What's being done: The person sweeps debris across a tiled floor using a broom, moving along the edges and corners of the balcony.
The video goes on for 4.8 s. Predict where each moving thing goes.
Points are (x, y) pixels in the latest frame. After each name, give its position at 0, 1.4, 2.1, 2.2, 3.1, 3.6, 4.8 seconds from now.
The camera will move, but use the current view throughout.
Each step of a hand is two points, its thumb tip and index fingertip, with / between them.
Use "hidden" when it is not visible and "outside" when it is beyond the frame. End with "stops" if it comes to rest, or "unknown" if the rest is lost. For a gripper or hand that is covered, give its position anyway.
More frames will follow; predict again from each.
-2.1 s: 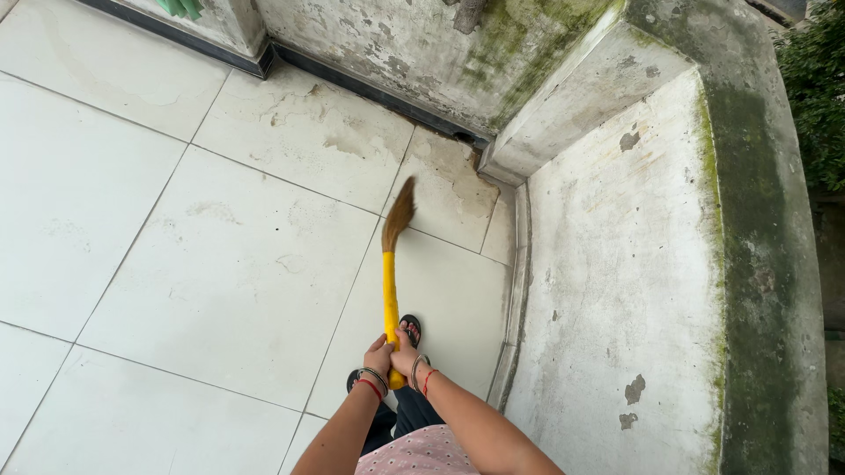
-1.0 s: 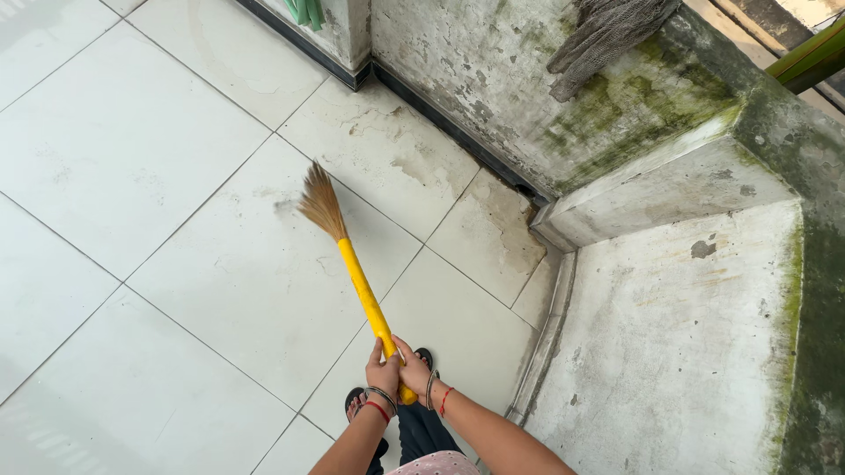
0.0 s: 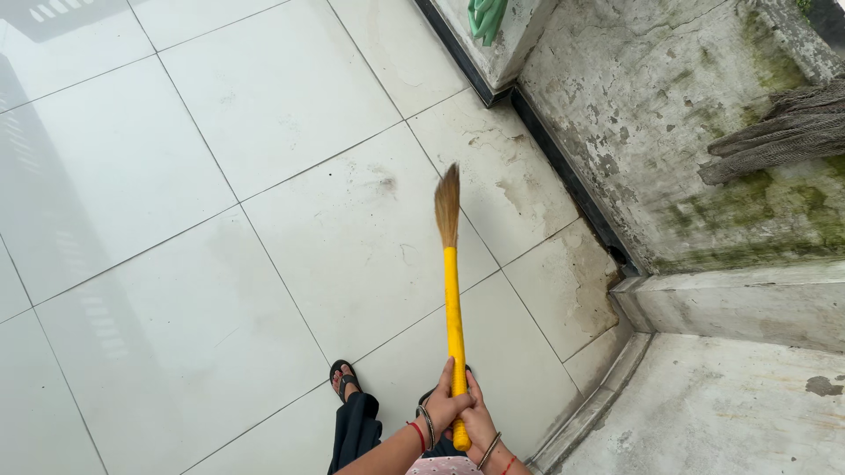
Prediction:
grass broom with yellow handle: (453, 301) (373, 335) (407, 317) (379, 295) (389, 242) (443, 248) (359, 181)
left hand: (466, 400)/(447, 365) (366, 399)/(364, 380) (396, 367)/(393, 347) (376, 349)/(372, 335) (396, 296)/(389, 288) (428, 298)/(424, 284) (376, 223)/(369, 224)
right hand: (454, 401)/(467, 372) (356, 411)/(376, 384) (385, 372)/(402, 356) (362, 359)/(379, 334) (388, 312)/(403, 294) (414, 309)/(435, 301) (369, 235)/(378, 220)

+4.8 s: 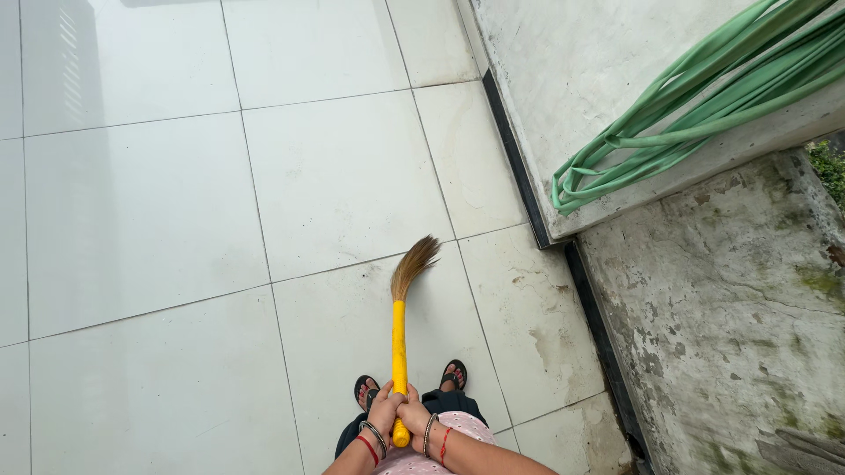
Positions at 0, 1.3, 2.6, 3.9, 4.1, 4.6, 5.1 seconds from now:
grass broom with yellow handle: (399, 335) (418, 303) (470, 250) (415, 310) (424, 408) (421, 388) (381, 303)
left hand: (404, 397)/(394, 382) (450, 339)/(457, 335) (514, 271)/(492, 268) (494, 310)/(470, 312) (484, 357)/(467, 375) (508, 371)/(471, 392) (481, 342)/(438, 346)
right hand: (393, 409)/(405, 382) (469, 335)/(460, 310) (510, 284)/(499, 265) (514, 326)/(475, 305) (514, 361)/(473, 347) (494, 327)/(480, 316) (456, 329)/(446, 322)

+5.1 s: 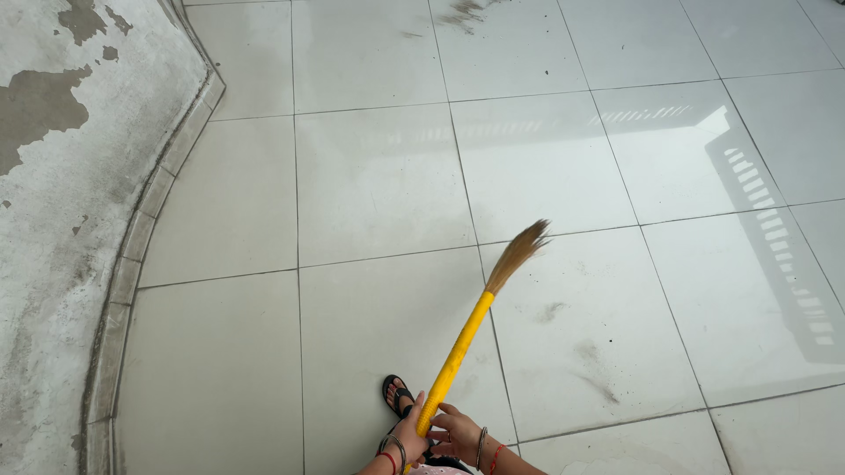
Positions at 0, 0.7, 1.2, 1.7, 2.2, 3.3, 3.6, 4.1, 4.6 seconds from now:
grass broom with yellow handle: (467, 335) (402, 322) (414, 275) (362, 292) (502, 267) (471, 239) (416, 206) (359, 212) (469, 196)
left hand: (419, 445)/(418, 393) (392, 415)/(387, 373) (420, 388)/(401, 356) (392, 360)/(365, 336) (464, 352)/(468, 324) (442, 299)/(444, 274) (417, 284)/(400, 258) (374, 279)/(357, 256) (424, 266)/(426, 239)
right hand: (437, 415)/(441, 406) (433, 368)/(445, 369) (423, 359)/(434, 354) (428, 346)/(435, 342) (461, 320)/(466, 327) (455, 269)/(460, 287) (416, 267)/(419, 267) (403, 265)/(405, 269) (421, 250)/(421, 259)

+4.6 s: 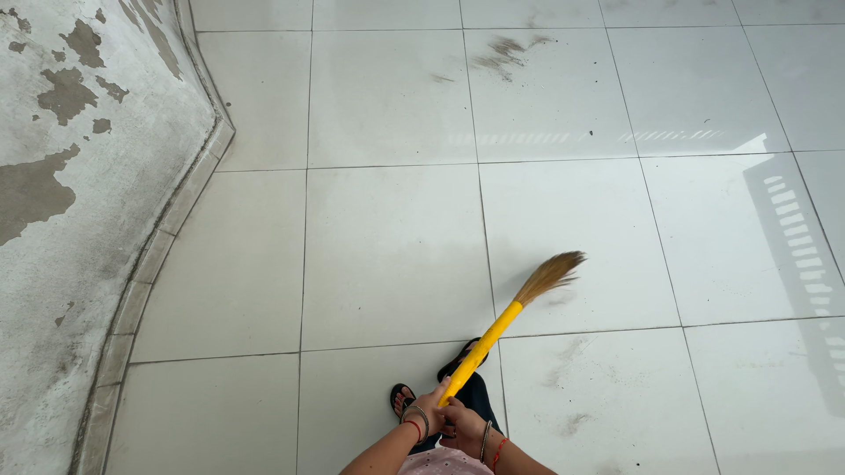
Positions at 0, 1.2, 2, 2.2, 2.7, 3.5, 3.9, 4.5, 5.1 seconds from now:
grass broom with yellow handle: (498, 329) (504, 276) (439, 227) (506, 233) (387, 192) (495, 190) (382, 157) (488, 163) (413, 118)
left hand: (441, 415)/(445, 374) (462, 359)/(466, 320) (426, 308)/(422, 276) (466, 300)/(470, 273) (399, 268)/(379, 242) (442, 257)/(451, 231) (397, 226)/(376, 205) (449, 224)/(456, 203) (432, 186)/(408, 165)
right hand: (438, 402)/(437, 399) (478, 318)/(478, 321) (456, 293)/(457, 303) (471, 267)/(473, 280) (415, 262)/(417, 268) (458, 231)/(461, 238) (444, 207)/(440, 212) (504, 187)/(502, 203) (476, 154)/(469, 172)

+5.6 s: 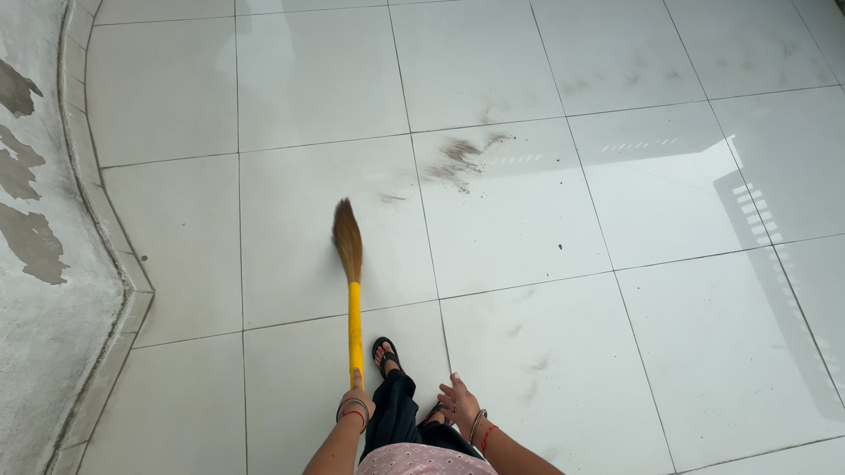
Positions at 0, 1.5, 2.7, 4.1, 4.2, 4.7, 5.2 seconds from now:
grass broom with yellow handle: (354, 309) (341, 252) (360, 218) (378, 173) (402, 175) (535, 224) (425, 142)
left hand: (363, 401)/(352, 365) (341, 329)/(332, 299) (367, 284)/(350, 257) (380, 231)/(366, 208) (389, 239)/(382, 213) (460, 249)/(482, 238) (393, 206)/(392, 179)
right hand: (454, 372)/(450, 377) (460, 331)/(458, 342) (451, 282)/(435, 292) (493, 250)/(486, 260) (500, 248)/(491, 258) (512, 236)/(523, 265) (469, 195)/(481, 211)

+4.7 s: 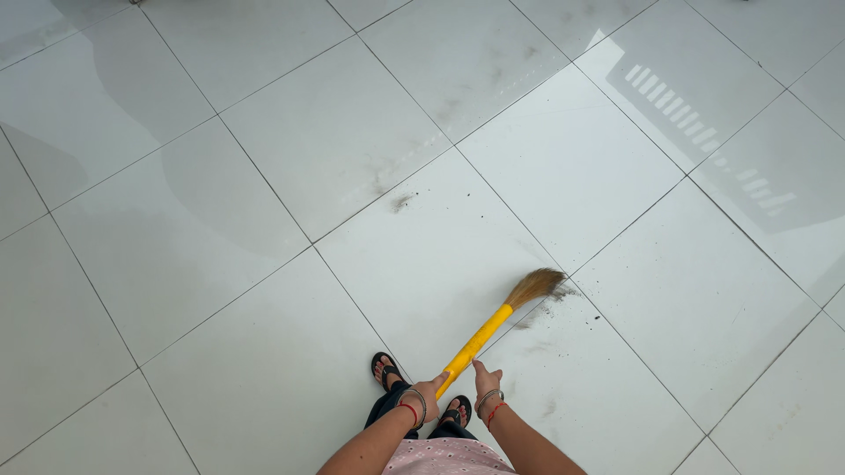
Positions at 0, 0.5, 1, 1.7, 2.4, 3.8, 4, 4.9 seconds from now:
grass broom with yellow handle: (486, 331) (334, 295) (356, 283) (485, 261) (360, 237) (383, 193) (461, 198) (346, 143)
left hand: (426, 407)/(442, 371) (336, 395)/(320, 357) (347, 371)/(342, 335) (416, 355)/(431, 315) (376, 308)/(355, 282) (383, 260)/(371, 231) (418, 263)/(428, 237) (359, 201)/(343, 181)
right hand: (470, 355)/(494, 366) (408, 347)/(428, 336) (429, 338)/(442, 336) (455, 278)/(454, 291) (477, 279)/(478, 291) (457, 239)/(460, 248) (461, 233)/(466, 247) (438, 212)/(435, 224)

